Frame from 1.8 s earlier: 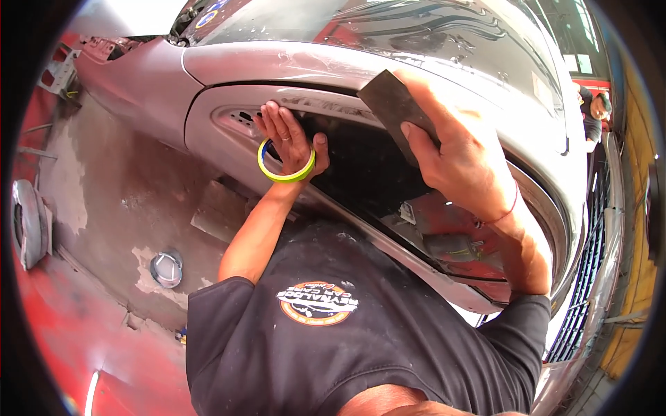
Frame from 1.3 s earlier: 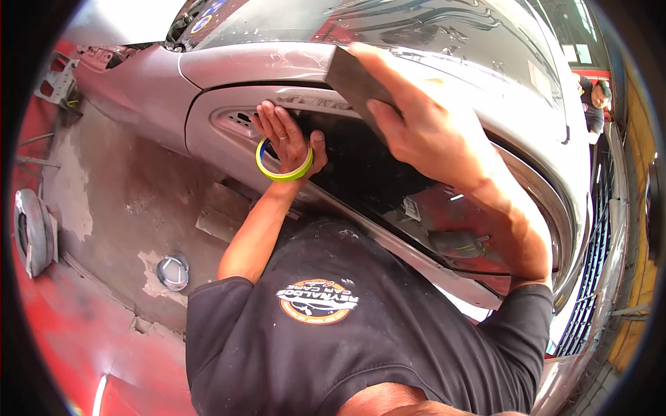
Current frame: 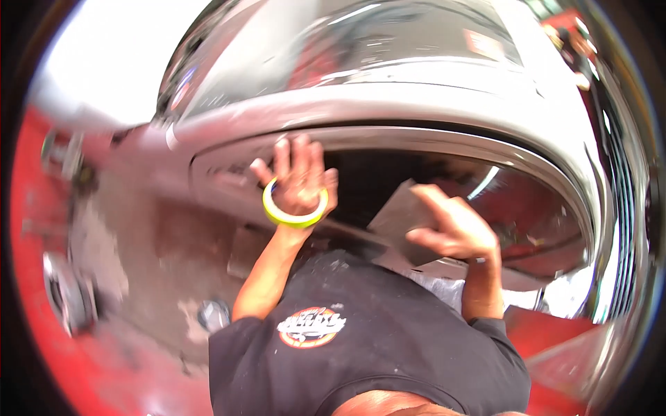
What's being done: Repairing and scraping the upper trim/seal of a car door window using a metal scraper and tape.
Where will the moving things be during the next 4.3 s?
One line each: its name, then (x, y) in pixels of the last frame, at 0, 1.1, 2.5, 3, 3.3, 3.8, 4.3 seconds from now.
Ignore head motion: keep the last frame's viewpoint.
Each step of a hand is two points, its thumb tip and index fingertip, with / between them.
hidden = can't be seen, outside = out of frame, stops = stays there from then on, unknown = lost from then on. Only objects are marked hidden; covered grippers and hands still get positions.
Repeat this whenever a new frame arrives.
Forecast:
flat metal scraper: (401, 220) (316, 249) (362, 266) (482, 286) (534, 214) (530, 196) (556, 207)
yellow-green tape roll: (295, 203) (302, 181) (534, 187) (499, 158) stops
left hand: (323, 172)/(312, 142) (348, 167)/(359, 141) (525, 201)/(543, 200) (515, 184)/(531, 169) (516, 188)/(532, 177) stops
right hand: (417, 239)/(413, 192) (316, 258)/(323, 234) (358, 275)/(377, 253) (470, 286)/(488, 287) (517, 229)/(541, 220) (516, 210)/(540, 208) (540, 217)/(552, 217)

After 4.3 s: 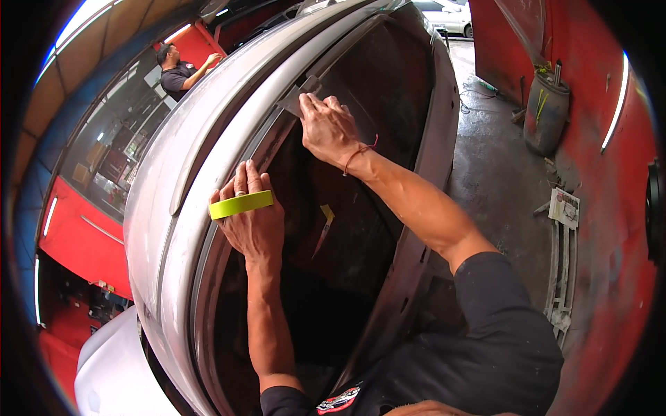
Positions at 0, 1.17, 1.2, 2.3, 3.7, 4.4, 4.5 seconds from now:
flat metal scraper: (295, 104) (409, 211) (414, 227) (497, 278) (548, 332) (545, 314) (546, 315)
yellow-green tape roll: (240, 205) (245, 195) (239, 196) (427, 318) (565, 311) (564, 297) (566, 298)
left hand: (263, 174)/(249, 163) (263, 167)/(255, 160) (258, 167)/(251, 162) (435, 346)/(429, 349) (483, 329)/(475, 327) (549, 236)/(549, 233) (560, 231)/(559, 228)
right hand: (309, 120)/(307, 104) (407, 208)/(408, 203) (415, 225)/(415, 222) (499, 270)/(499, 256) (558, 318)/(554, 322) (554, 307)/(553, 312) (557, 311)/(554, 317)

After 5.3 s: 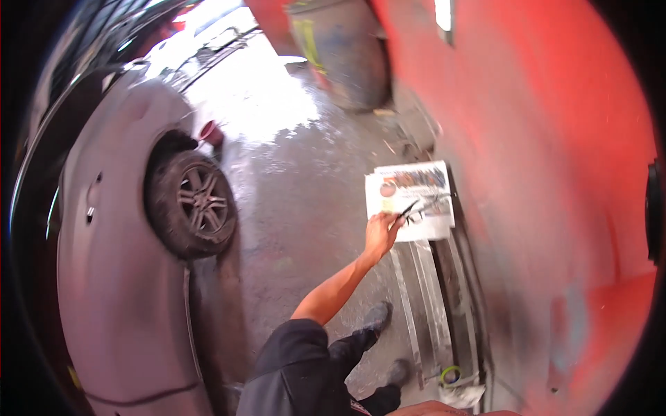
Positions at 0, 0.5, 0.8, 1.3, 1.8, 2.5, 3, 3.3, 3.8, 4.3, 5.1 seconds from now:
flat metal scraper: (410, 407) outside outside hidden hidden outside outside outside hidden hidden hidden
black-framed eyeglasses: (418, 211) outside hidden hidden hidden hidden hidden hidden hidden hidden hidden
left hand: (404, 222)/(400, 217) outside unknown
right hand: (422, 412)/(422, 412) (356, 415)/(345, 395) unknown

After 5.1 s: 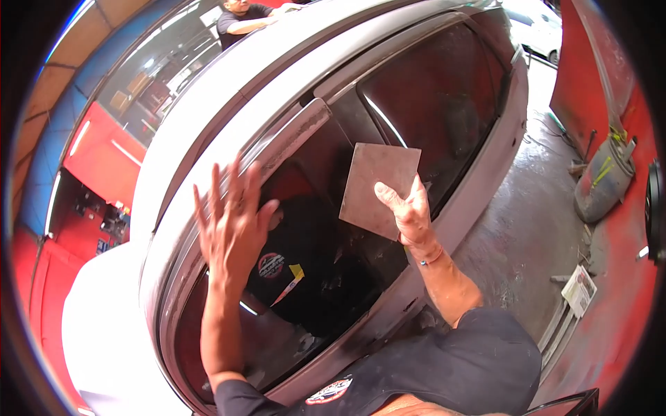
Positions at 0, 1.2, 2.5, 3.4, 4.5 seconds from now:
flat metal scraper: (379, 189) (438, 177) (357, 129) (363, 132) (359, 118)
gray car front door with tinted window: (328, 333) (328, 333) (340, 306) hidden (346, 311)
left hand: (264, 201)/(255, 166) (410, 88)/(397, 44) (223, 200)/(215, 200) unknown
right hand: (379, 188)/(382, 168) (440, 174)/(441, 146) (355, 122)/(368, 86) (360, 122)/(378, 82) (359, 113)/(371, 73)

